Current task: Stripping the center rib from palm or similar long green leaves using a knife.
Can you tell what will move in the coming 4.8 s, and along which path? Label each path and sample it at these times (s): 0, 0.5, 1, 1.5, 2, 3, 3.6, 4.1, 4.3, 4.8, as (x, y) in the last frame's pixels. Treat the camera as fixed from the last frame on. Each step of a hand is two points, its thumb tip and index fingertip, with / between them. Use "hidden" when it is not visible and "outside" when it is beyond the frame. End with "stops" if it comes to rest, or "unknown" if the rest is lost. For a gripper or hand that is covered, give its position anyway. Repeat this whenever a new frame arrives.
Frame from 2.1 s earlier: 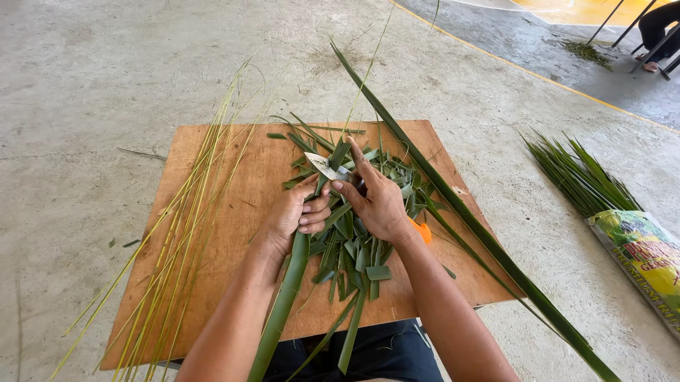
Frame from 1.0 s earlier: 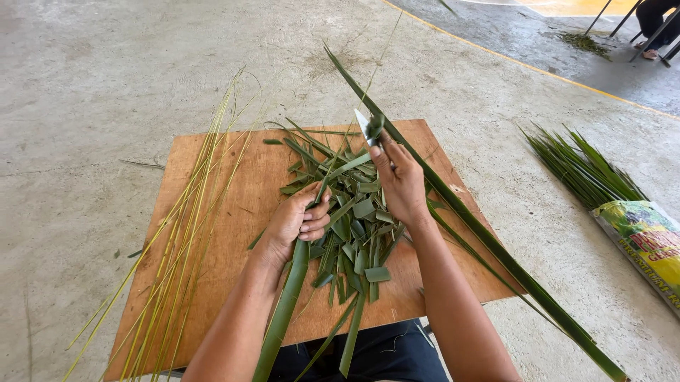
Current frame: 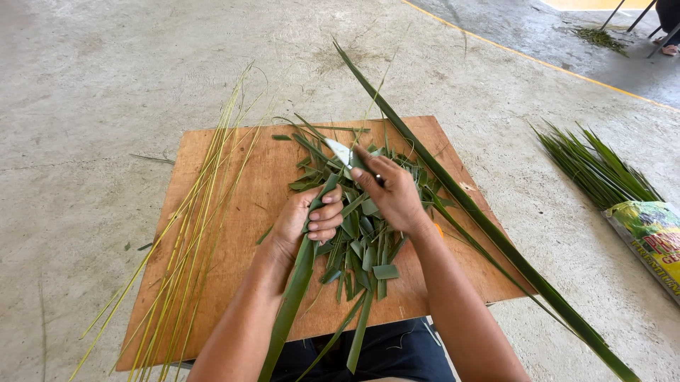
knife with orange handle: (374, 177) (369, 183) (375, 171) (368, 184) (391, 189) (382, 204) (385, 204) (368, 189) (365, 189) (382, 170)
green palm leaf with thin rib: (324, 193) (330, 197) (327, 196) (336, 198) (342, 199) (336, 193) (337, 191) (322, 190) (323, 189) (335, 186)
left hand: (329, 187)/(324, 201) (331, 182)/(337, 200) (334, 194)/(331, 202) (339, 182)/(347, 202) (340, 186)/(352, 199) (336, 185)/(342, 192) (333, 184)/(342, 195) (322, 184)/(330, 186) (323, 179)/(333, 188) (333, 186)/(343, 196)
right hand: (354, 174)/(359, 146) (347, 179)/(352, 151) (358, 166)/(360, 144) (351, 171)/(366, 140) (375, 154)/(365, 153) (359, 184)/(345, 180) (362, 184)/(350, 189) (346, 189)/(341, 167) (343, 186)/(342, 153) (363, 162)/(365, 134)

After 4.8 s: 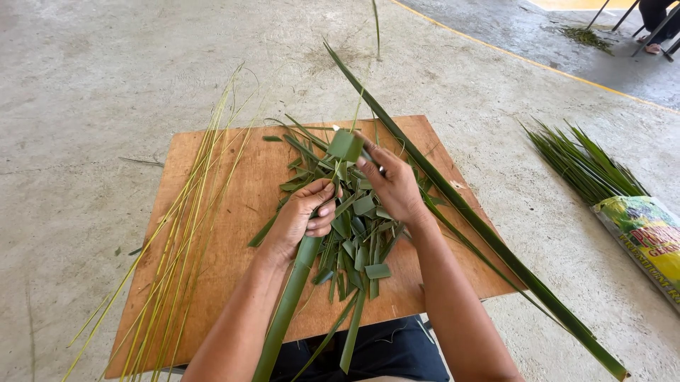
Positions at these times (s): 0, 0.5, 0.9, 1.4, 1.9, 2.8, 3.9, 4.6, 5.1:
knife with orange handle: (377, 170) (373, 178) (377, 171) (385, 193) (375, 208) (381, 205) (375, 180) (375, 182) (381, 187)
green palm leaf with thin rib: (330, 186) (322, 189) (327, 196) (342, 195) (327, 192) (341, 186) (332, 185) (338, 194) (346, 193)
left hand: (329, 186)/(339, 196) (322, 189)/(327, 193) (326, 184)/(335, 199) (335, 190)/(352, 202) (326, 184)/(335, 195) (331, 188)/(338, 200) (326, 188)/(333, 196) (338, 188)/(347, 199) (340, 193)/(350, 203)
right hand: (359, 162)/(361, 134) (349, 174)/(353, 144) (363, 165)/(374, 137) (366, 155)/(356, 152) (349, 185)/(353, 152) (367, 185)/(352, 189) (350, 176)/(352, 139) (358, 171)/(361, 147) (365, 157)/(357, 146)

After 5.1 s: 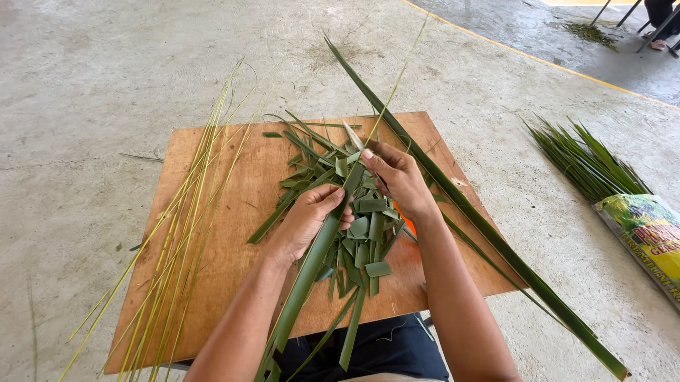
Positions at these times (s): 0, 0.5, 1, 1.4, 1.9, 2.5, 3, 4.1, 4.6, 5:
knife with orange handle: (382, 185) (374, 206) (375, 206) (364, 194) (368, 184) (389, 163) (387, 193) (375, 213) (369, 174) (387, 162)
green palm leaf with thin rib: (347, 191) (336, 182) (335, 182) (330, 183) (327, 182) (327, 183) (348, 180) (332, 176) stops
left hand: (341, 191)/(351, 201) (333, 182)/(337, 187) (329, 178)/(338, 184) (327, 185)/(333, 191) (325, 187)/(330, 191) (321, 184)/(335, 192) (341, 191)/(352, 197) (325, 184)/(330, 192) stops
right hand: (367, 154)/(359, 143) (346, 180)/(338, 182) (350, 181)/(334, 174) (344, 185)/(338, 183) (341, 184)/(343, 143) (373, 157)/(391, 124) (370, 146)/(371, 161) (345, 185)/(342, 159) (347, 174)/(351, 138) (374, 149)/(386, 123)

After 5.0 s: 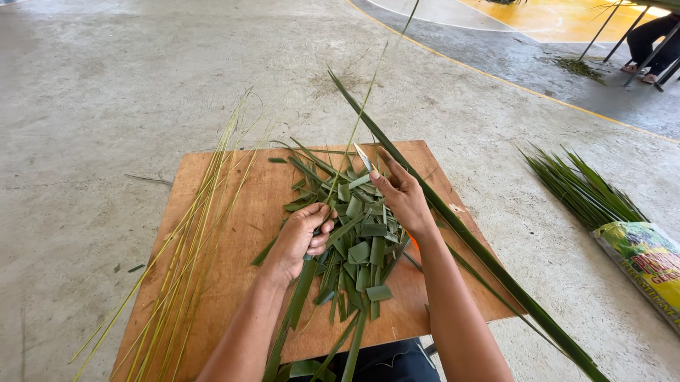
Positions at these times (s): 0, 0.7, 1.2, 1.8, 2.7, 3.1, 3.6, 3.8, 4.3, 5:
knife with orange handle: (384, 188) (385, 214) (375, 235) (362, 223) (370, 197) (385, 176) (376, 224) (385, 222) (373, 234) (357, 212)
green palm leaf with thin rib: (328, 201) (347, 203) (324, 191) (329, 196) (334, 200) (331, 204) (345, 206) (352, 205) (332, 194) (330, 197)
left hand: (326, 210)/(333, 219) (338, 213)/(349, 219) (322, 202)/(326, 204) (317, 207)/(323, 211) (322, 208)/(330, 216) (321, 211)/(328, 218) (332, 210)/(345, 223) (342, 221)/(352, 227) (326, 209)/(332, 215) (322, 211)/(327, 215)
right hand: (371, 175)/(382, 151) (366, 180)/(357, 162) (345, 208)/(341, 185) (341, 210)/(333, 190) (348, 196)/(356, 159) (374, 170)/(381, 146) (352, 187)/(338, 180) (365, 180)/(351, 172) (347, 201)/(342, 208) (343, 208)/(339, 201)

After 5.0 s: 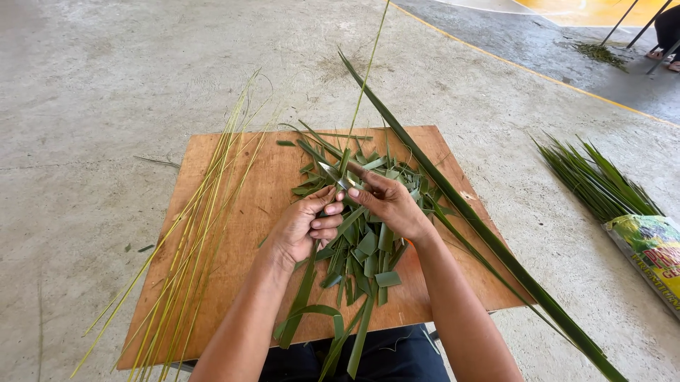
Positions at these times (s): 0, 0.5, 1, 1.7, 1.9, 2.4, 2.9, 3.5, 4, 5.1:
knife with orange handle: (368, 196) (385, 174) (387, 213) (388, 218) (380, 224) (368, 200) (366, 199) (384, 180) (384, 212) (362, 203)
green palm leaf with thin rib: (340, 180) (350, 190) (353, 188) (343, 177) (344, 174) (345, 172) (337, 171) (343, 183) (355, 187) (337, 166)
left hand: (332, 195)/(337, 199) (341, 203)/(346, 206) (347, 195)/(355, 210) (336, 189)/(341, 195) (336, 190)/(341, 196) (334, 192)/(338, 198) (330, 192)/(339, 196) (336, 198)/(341, 205) (346, 195)/(354, 203) (328, 190)/(335, 197)
right hand: (354, 191)/(350, 184) (366, 169)/(368, 145) (359, 179)/(347, 176) (365, 185)/(353, 165) (349, 195)/(338, 182) (350, 196)/(351, 168) (343, 198)/(350, 151) (367, 176)/(372, 146) (358, 184)/(349, 165) (343, 196)/(344, 170)

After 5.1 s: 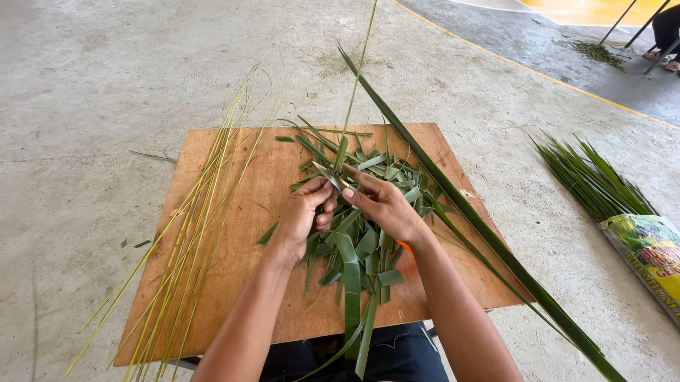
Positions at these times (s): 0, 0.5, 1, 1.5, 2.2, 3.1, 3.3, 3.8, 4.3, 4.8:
knife with orange handle: (363, 199) (364, 193) (366, 195) (365, 196) (389, 173) (352, 222) (347, 257) (416, 167) (384, 194) (388, 169)
green palm leaf with thin rib: (339, 161) (340, 162) (342, 159) (345, 162) (351, 164) (322, 121) (315, 116) (290, 113) (335, 113) (383, 123)
left hand: (329, 186)/(336, 193) (330, 185)/(336, 197) (330, 187)/(337, 197) (332, 189)/(340, 193) (336, 197)/(341, 206) (311, 173)/(320, 175) (305, 171)/(315, 176) (286, 172)/(298, 174) (316, 178)/(326, 186) (347, 199)/(354, 210)
right hand: (345, 192)/(345, 166) (345, 195)/(348, 155) (345, 196)/(348, 160) (345, 197)/(347, 171) (371, 167)/(380, 152) (327, 222)/(329, 226) (325, 261)/(332, 268) (415, 109)/(405, 130) (340, 169)/(357, 175) (364, 150)/(366, 159)

